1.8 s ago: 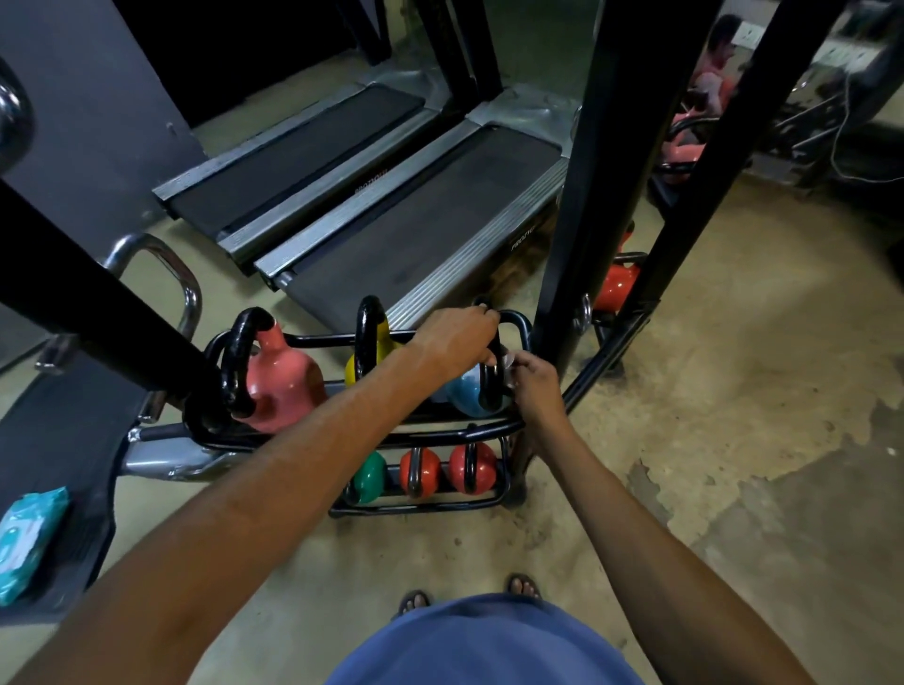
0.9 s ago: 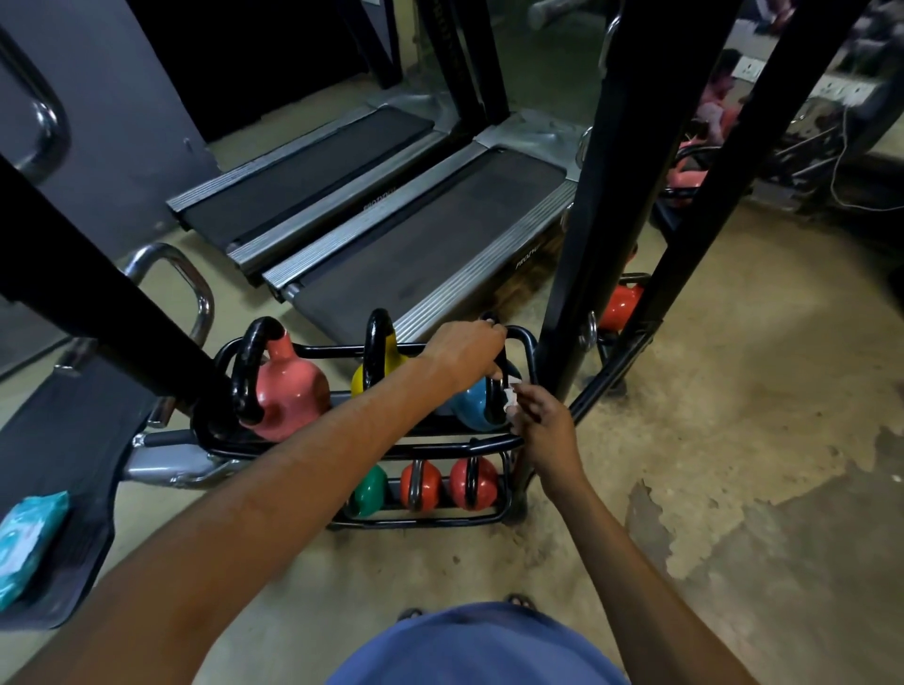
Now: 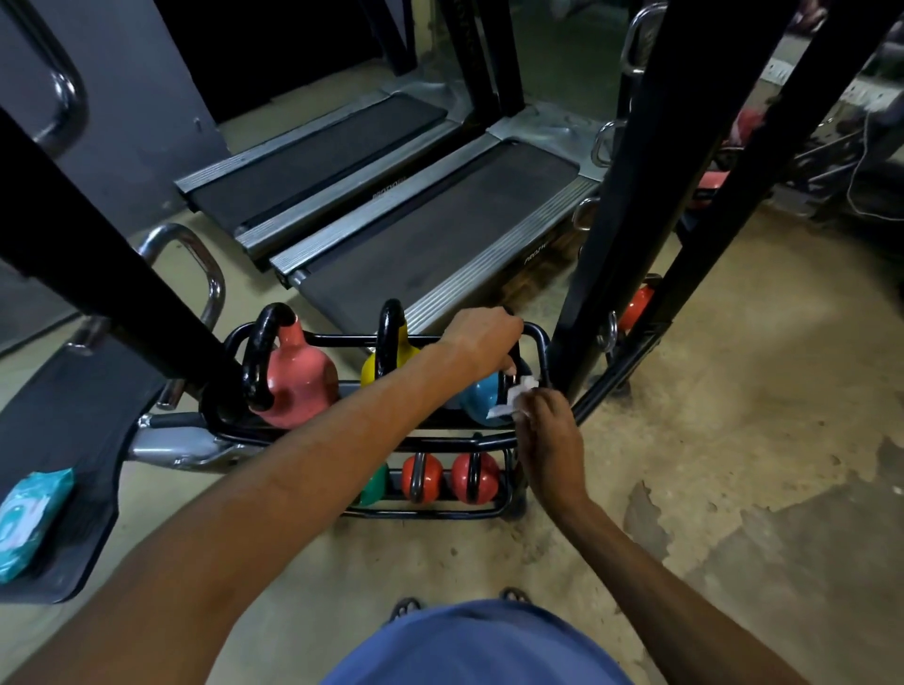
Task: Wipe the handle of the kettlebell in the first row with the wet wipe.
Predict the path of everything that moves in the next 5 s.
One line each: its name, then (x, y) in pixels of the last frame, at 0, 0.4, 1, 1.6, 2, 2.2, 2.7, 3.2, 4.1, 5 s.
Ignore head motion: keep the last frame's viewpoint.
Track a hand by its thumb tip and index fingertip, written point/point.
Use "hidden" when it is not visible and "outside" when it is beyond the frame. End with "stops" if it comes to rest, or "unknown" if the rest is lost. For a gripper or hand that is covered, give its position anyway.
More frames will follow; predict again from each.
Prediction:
white wet wipe: (514, 397) (502, 406) (485, 419) (510, 393) (528, 376) (497, 391) (486, 389) (526, 354) hidden hidden
left hand: (516, 361)/(507, 335) (512, 349)/(504, 334) (516, 367)/(507, 340) (516, 367)/(508, 334) (504, 347)/(512, 332) (489, 329)/(514, 323) (495, 334)/(503, 332) (510, 390)/(509, 328) (496, 463)/(516, 409) (498, 403)/(524, 358)
right hand: (518, 413)/(515, 401) (507, 411)/(501, 400) (509, 423)/(507, 416) (527, 361)/(507, 379) (527, 373)/(518, 369) (504, 404)/(501, 383) (502, 399)/(501, 392) (530, 368)/(517, 357) (496, 388)/(495, 386) (498, 299)/(503, 296)

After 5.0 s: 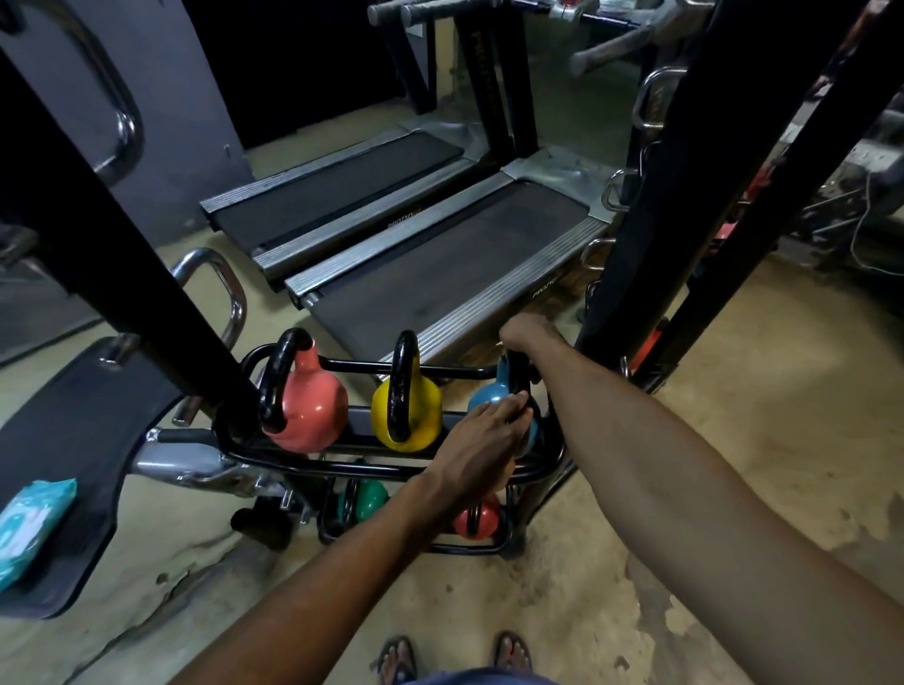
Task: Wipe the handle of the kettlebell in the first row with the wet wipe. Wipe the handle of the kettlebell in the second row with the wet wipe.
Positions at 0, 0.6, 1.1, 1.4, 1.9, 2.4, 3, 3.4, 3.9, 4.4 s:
white wet wipe: hidden hidden (526, 389) (525, 429) (495, 423) (490, 445) (540, 385) (503, 479) (310, 598) (307, 591)
left hand: (508, 440)/(535, 396) (512, 440)/(535, 393) (503, 454)/(531, 404) (480, 390)/(523, 358) (528, 383)/(530, 364) (525, 387)/(530, 364) (517, 418)/(526, 372) (497, 498)/(494, 461) (306, 589)/(313, 585) (292, 593)/(293, 599)
right hand: (510, 336)/(515, 333) (515, 337)/(521, 341) (533, 396)/(521, 416) (530, 434)/(519, 432) (513, 448)/(504, 425) (522, 466)/(504, 448) (534, 394)/(521, 389) (511, 485)/(505, 476) (308, 618)/(310, 587) (299, 599)/(304, 593)

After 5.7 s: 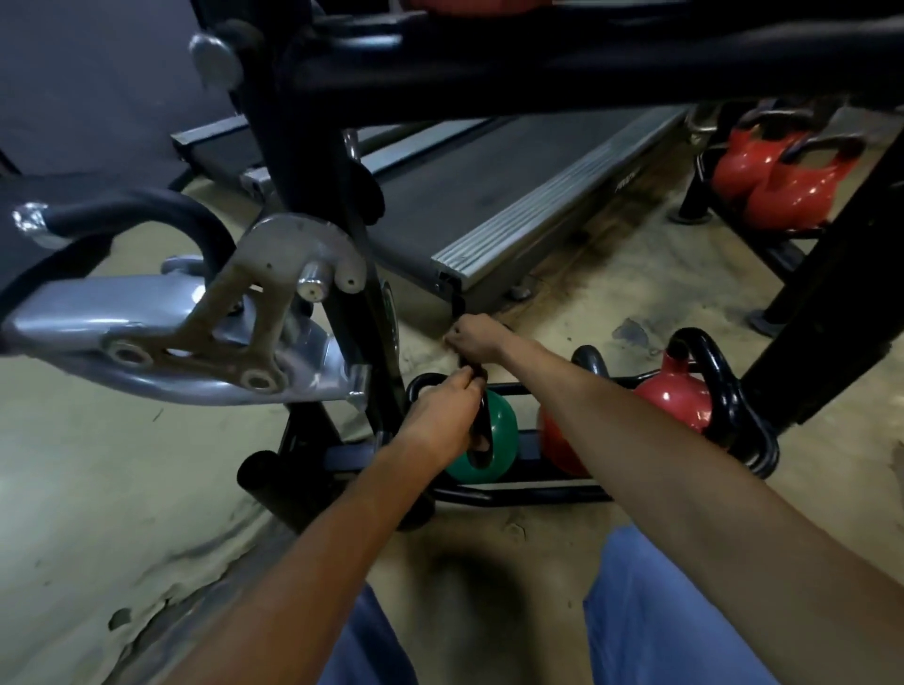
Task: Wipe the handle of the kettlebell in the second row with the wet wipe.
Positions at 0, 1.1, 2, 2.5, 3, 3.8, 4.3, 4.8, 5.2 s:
left hand: (478, 445)/(478, 375) (479, 441)/(482, 362) (479, 443)/(478, 364) (479, 441)/(480, 363) (482, 441)/(482, 374) (474, 468)/(481, 405) (483, 448)/(490, 391) stops
right hand: (450, 334)/(457, 348) (454, 341)/(465, 363) (474, 333)/(473, 340) (477, 346)/(468, 358) (454, 349)/(467, 359) (475, 339)/(466, 344) (441, 359)/(442, 354) (467, 337)/(463, 343) (476, 373)/(455, 377)

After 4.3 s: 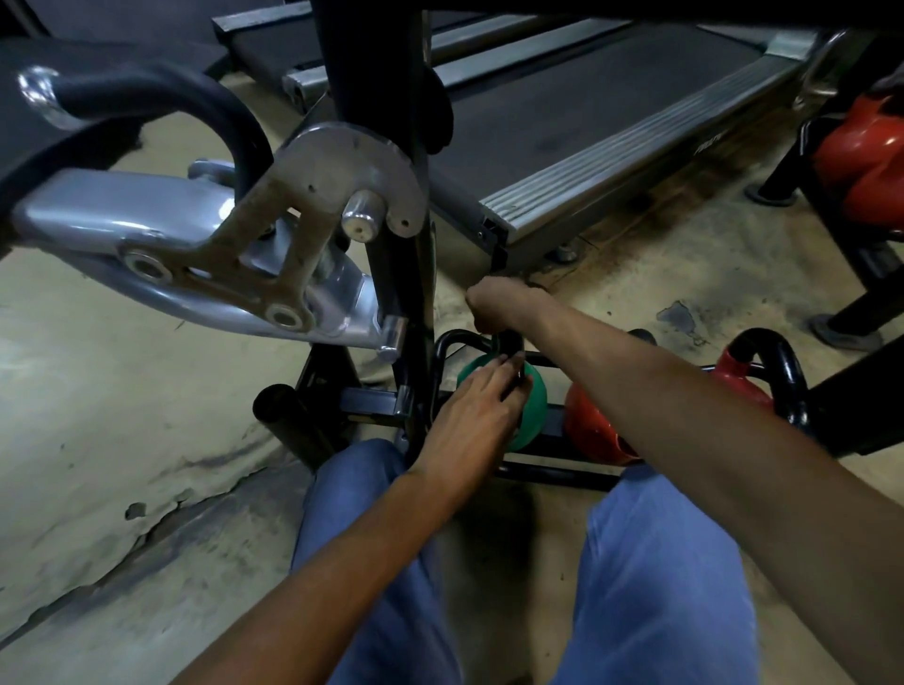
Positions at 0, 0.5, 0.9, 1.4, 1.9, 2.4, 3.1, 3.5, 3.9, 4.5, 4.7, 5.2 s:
white wet wipe: hidden hidden hidden (524, 307) (514, 304) (504, 300) (499, 302) (496, 322) (493, 342) (489, 373) (488, 330) (489, 327)
left hand: (513, 426)/(532, 367) (510, 424)/(532, 366) (510, 425)/(533, 367) (512, 423)/(531, 365) (513, 425)/(531, 367) (510, 424)/(532, 366) (496, 454)/(521, 392) (506, 449)/(528, 386) stops
right hand: (479, 319)/(480, 314) (511, 300)/(506, 306) (514, 341)/(491, 342) (519, 316)/(523, 317) (481, 324)/(477, 319) (512, 298)/(516, 306) (502, 301)/(498, 312) (491, 329)/(508, 333) (491, 331)/(497, 334) (527, 365)/(502, 368) (515, 342)/(487, 341) (518, 341)/(491, 333)

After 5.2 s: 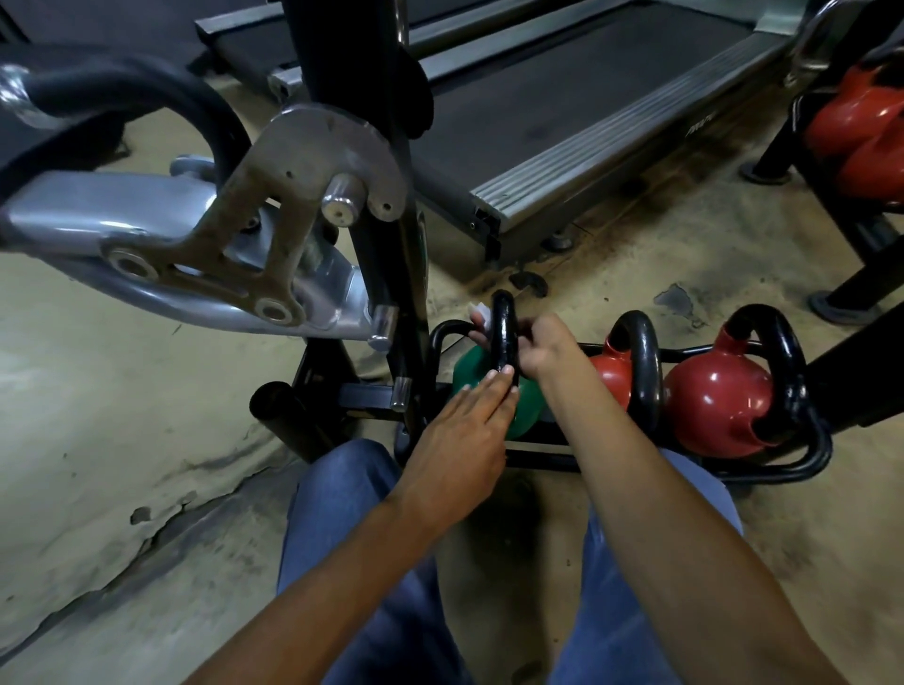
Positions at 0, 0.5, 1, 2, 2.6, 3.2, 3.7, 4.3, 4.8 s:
white wet wipe: (483, 315) (511, 304) (511, 317) (511, 345) (484, 334) (514, 367) hidden hidden (487, 422)
left hand: (503, 439)/(519, 377) (495, 458)/(513, 391) (487, 482)/(506, 423) (489, 456)/(506, 388) (499, 431)/(517, 362) (495, 339)/(513, 324) stops
right hand: (513, 328)/(485, 321) (510, 313)/(502, 305) (490, 408)/(500, 408) (519, 359)/(512, 337) (521, 342)/(491, 339) (521, 391)/(523, 360) (496, 441)/(480, 425) (495, 422)/(480, 406) (509, 417)/(497, 403)

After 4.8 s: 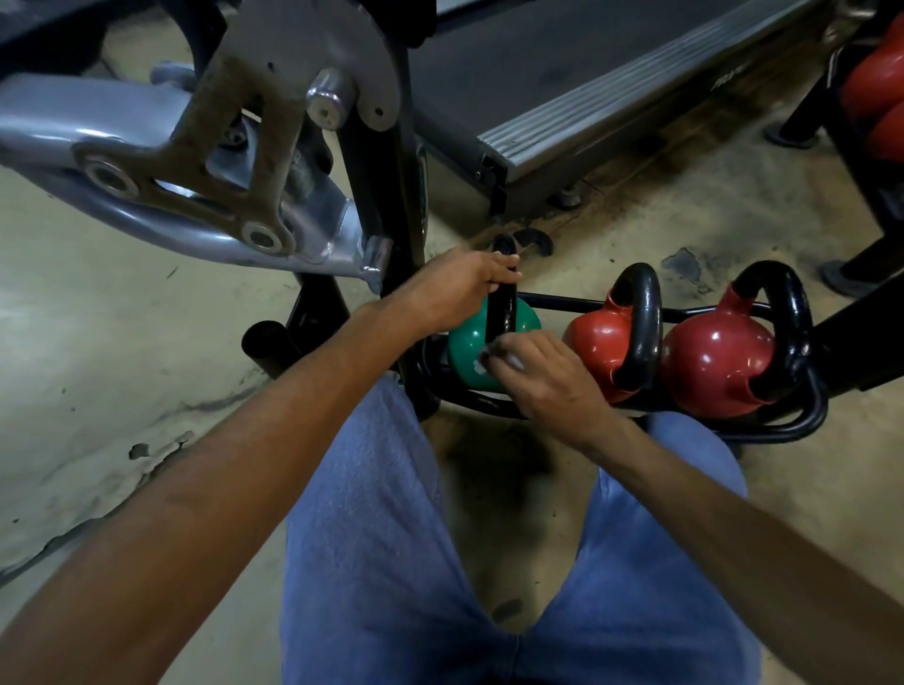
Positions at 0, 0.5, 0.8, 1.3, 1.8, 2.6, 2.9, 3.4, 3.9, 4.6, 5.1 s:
white wet wipe: (480, 366) (471, 348) (517, 349) (490, 376) (498, 370) (511, 359) (515, 329) (517, 299) (511, 320) (494, 344) (481, 362)
left hand: (491, 280)/(517, 271) (506, 326)/(517, 266) (505, 324)/(519, 264) (507, 326)/(519, 264) (505, 325)/(518, 263) (505, 322)/(520, 268) (506, 314)/(521, 269) (503, 310)/(519, 268) (479, 396)/(508, 350) (463, 453)/(491, 403) (464, 442)/(494, 387)
right hand: (503, 362)/(492, 348) (515, 330)/(492, 329) (512, 337)/(496, 341) (497, 386)/(508, 375) (505, 335)/(491, 334) (518, 352)/(511, 345) (525, 328)/(501, 325) (522, 306)/(504, 298) (521, 317)/(503, 318) (476, 360)/(485, 357) (475, 342)/(479, 339)

